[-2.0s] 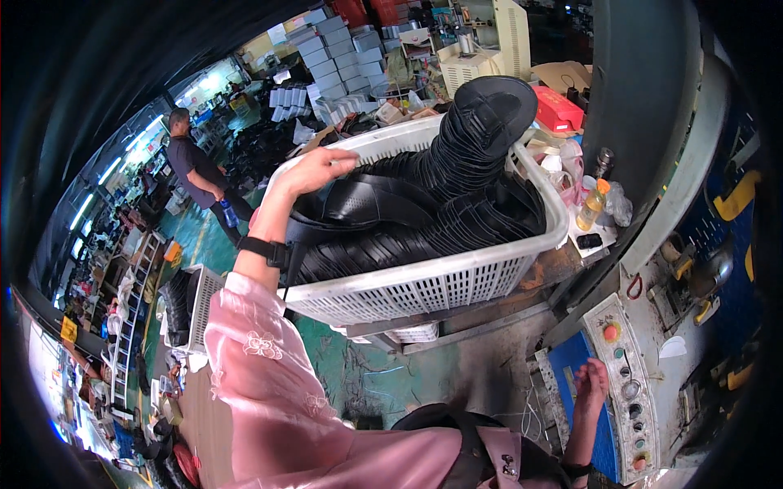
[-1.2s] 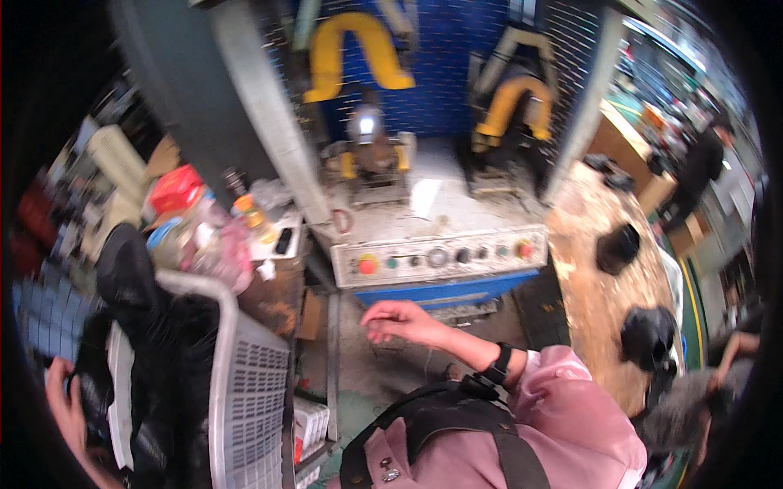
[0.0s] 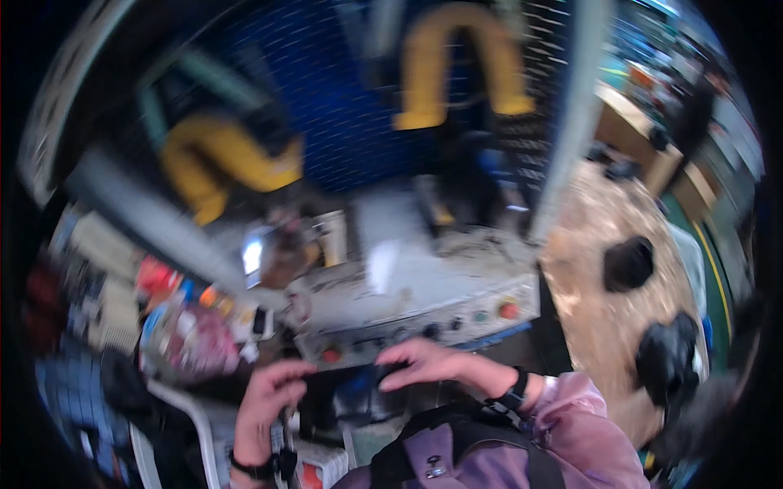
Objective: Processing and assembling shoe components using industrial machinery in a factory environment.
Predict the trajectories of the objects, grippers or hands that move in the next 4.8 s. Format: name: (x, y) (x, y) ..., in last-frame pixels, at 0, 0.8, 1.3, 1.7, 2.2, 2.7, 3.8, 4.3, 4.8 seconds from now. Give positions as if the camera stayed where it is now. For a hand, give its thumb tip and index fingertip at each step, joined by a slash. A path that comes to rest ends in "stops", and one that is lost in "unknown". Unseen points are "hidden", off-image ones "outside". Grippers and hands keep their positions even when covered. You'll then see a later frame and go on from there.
black leather shoe upper: (349, 394) (292, 303) (301, 281) (307, 242) (350, 234) (322, 205) hidden hidden hidden
black leather shoe upper: (471, 177) (471, 177) (471, 177) (471, 177) (471, 177) (471, 177) (471, 177) (636, 345) (676, 317)
left hand: (305, 388)/(310, 368) (229, 214)/(263, 216) (226, 280)/(261, 252) (240, 307)/(269, 269) (193, 332)/(214, 280) (225, 350)/(254, 319) (448, 236)/(449, 223) (602, 402)/(618, 391) (617, 391)/(631, 380)
right hand: (382, 388)/(371, 379) (302, 225)/(300, 237) (356, 273)/(345, 276) (354, 258)/(356, 263) (363, 245)/(365, 245) (331, 236)/(341, 238) (544, 322)/(535, 322) (619, 327)/(589, 317) (665, 336)/(666, 312)

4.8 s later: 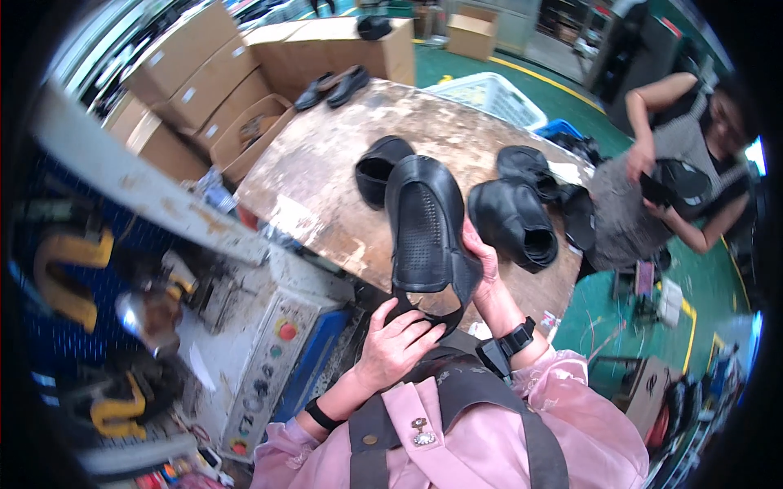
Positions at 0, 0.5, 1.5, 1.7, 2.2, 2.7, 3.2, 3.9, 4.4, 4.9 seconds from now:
black leather shoe upper: (428, 238) (551, 221) (497, 219) stops
black leather shoe upper: hidden hidden hidden hidden hidden hidden outside (81, 419) hidden hidden
left hand: (433, 346)/(440, 327) (528, 290)/(541, 281) (337, 421)/(329, 411) outside unknown
right hand: (463, 239)/(449, 208) (576, 227)/(580, 209) (521, 218)/(523, 204) (350, 301)/(340, 286) outside outside (273, 448)/(272, 441) (147, 277)/(157, 286) (252, 320)/(240, 327) (233, 279)/(240, 292)

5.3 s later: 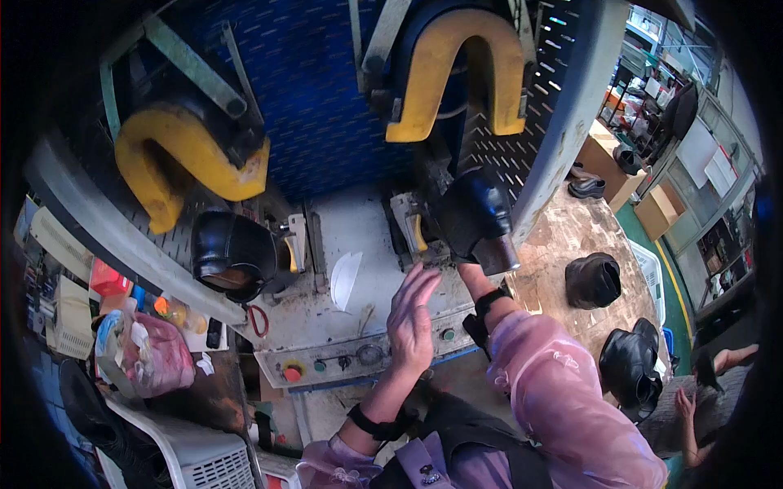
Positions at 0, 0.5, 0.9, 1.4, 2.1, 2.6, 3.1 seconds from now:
black leather shoe upper: (232, 254) (232, 254) (232, 254) (232, 254) (489, 477) (619, 445) (692, 393)
black leather shoe upper: (477, 218) (437, 208) (445, 196) stops
left hand: (431, 309)/(442, 278) (438, 326)/(437, 323) (384, 352)/(382, 352) (210, 317)/(189, 301) (444, 475)/(460, 465) (515, 468)/(537, 456) (603, 431)/(615, 427)
right hand: (495, 270)/(496, 277) (456, 231)/(461, 235) (427, 214)/(427, 219) (456, 223)/(447, 227) (493, 383)/(454, 386) (572, 401)/(559, 388) (651, 407)/(651, 393)

